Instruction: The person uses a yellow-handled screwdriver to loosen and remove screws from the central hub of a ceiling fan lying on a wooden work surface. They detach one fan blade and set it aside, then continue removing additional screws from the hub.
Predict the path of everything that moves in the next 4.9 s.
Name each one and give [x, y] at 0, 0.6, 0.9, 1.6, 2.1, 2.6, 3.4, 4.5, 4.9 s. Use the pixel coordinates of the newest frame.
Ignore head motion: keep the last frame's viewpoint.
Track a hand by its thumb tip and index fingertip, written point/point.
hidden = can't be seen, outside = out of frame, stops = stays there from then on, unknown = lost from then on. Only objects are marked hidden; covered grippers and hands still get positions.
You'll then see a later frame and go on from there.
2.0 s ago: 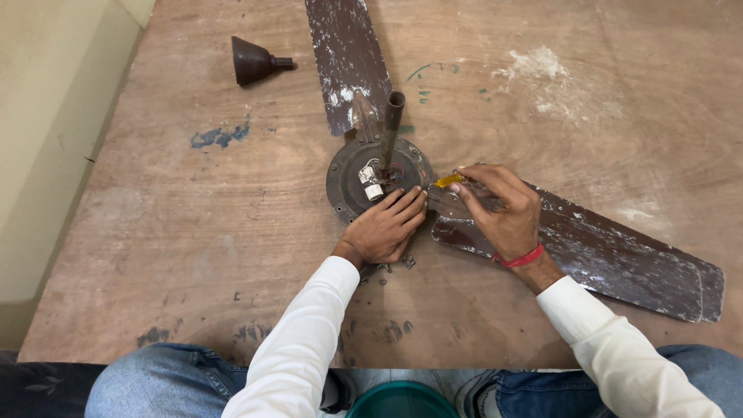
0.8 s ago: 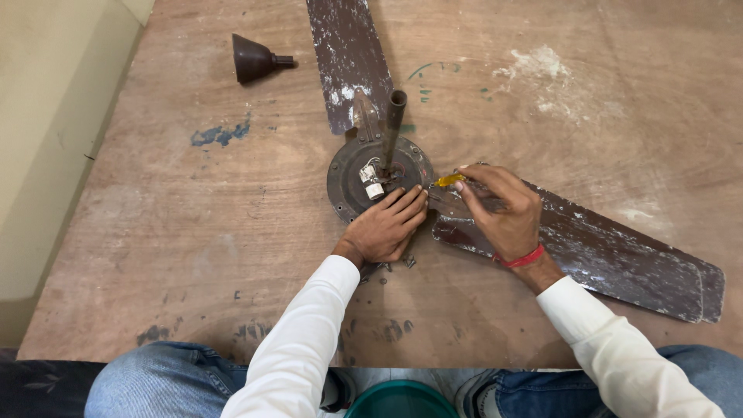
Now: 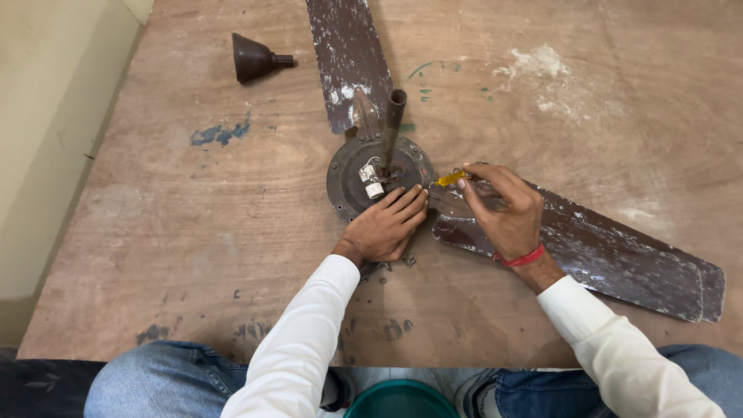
yellow-handled screwdriver: [449, 179] [448, 178] [449, 178] [447, 178] [449, 178] [449, 178] [449, 179] [474, 180] [491, 189]
right hand: [463, 181]/[465, 166] [459, 184]/[464, 167] [461, 181]/[464, 166] [459, 184]/[462, 169] [461, 182]/[463, 166] [461, 182]/[463, 164] [462, 183]/[462, 168] [486, 166]/[485, 153] [453, 224]/[463, 212]

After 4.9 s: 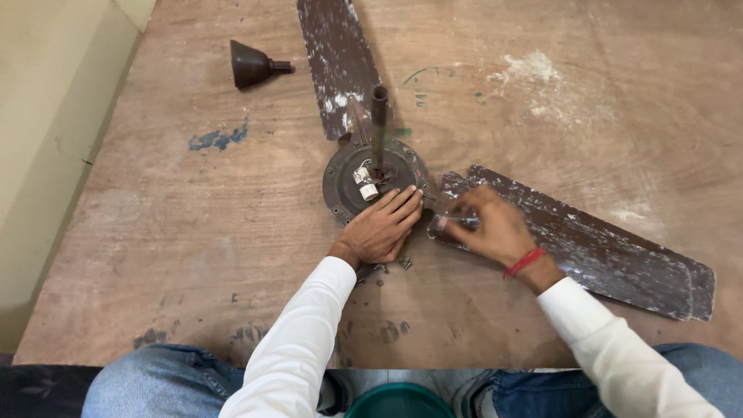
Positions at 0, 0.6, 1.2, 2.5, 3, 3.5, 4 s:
yellow-handled screwdriver: [485, 191] [507, 203] [506, 201] [461, 193] [455, 188] stops
round fan motor hub with downrod: [375, 183] [377, 187] [380, 185] [386, 175] stops
brown paint-speckled fan blade: [569, 251] [588, 246] [586, 245] hidden hidden hidden hidden
brown paint-speckled fan blade: [339, 60] [339, 60] [406, 66] [570, 246] stops
left hand: [405, 234]/[418, 204] [412, 231]/[419, 204] [388, 245]/[399, 214] [375, 223]/[387, 190] [398, 236]/[413, 208] [398, 237]/[413, 210] [395, 245]/[413, 212]
right hand: [448, 225]/[458, 213] [495, 216]/[491, 194] [497, 209]/[493, 184] [462, 197]/[462, 184] [459, 191]/[457, 175] [457, 195]/[458, 182] [458, 194]/[456, 182]

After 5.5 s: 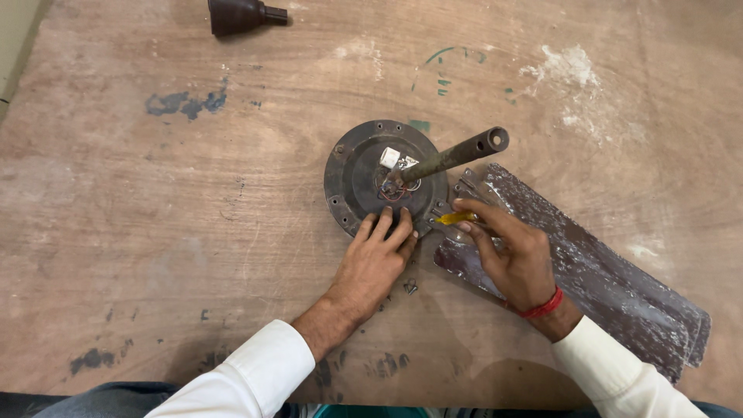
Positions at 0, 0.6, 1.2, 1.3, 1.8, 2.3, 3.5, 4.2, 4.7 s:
yellow-handled screwdriver: [453, 217] [451, 218] [453, 216] [452, 217] [452, 214] [454, 214] [460, 218] [470, 216] [463, 215]
right hand: [463, 225]/[459, 198] [462, 227]/[465, 206] [465, 227]/[471, 206] [468, 224]/[470, 205] [469, 219]/[472, 203] [474, 216]/[478, 201] [477, 222]/[479, 204] [490, 218]/[496, 203] [480, 215]/[491, 199]

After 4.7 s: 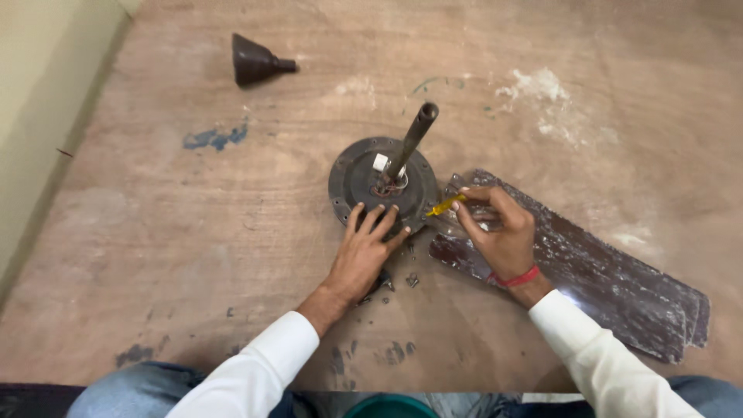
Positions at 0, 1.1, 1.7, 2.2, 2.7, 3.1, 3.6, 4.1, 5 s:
left hand: [382, 251]/[408, 226] [395, 250]/[413, 221] [398, 252]/[405, 231] [395, 234]/[410, 218] [397, 233]/[409, 218] [408, 228]/[409, 215] stops
right hand: [458, 205]/[465, 191] [454, 213]/[458, 195] [450, 216]/[452, 189] [453, 215]/[453, 193] [451, 217]/[452, 194] [446, 219]/[447, 196] [446, 220]/[446, 202] stops

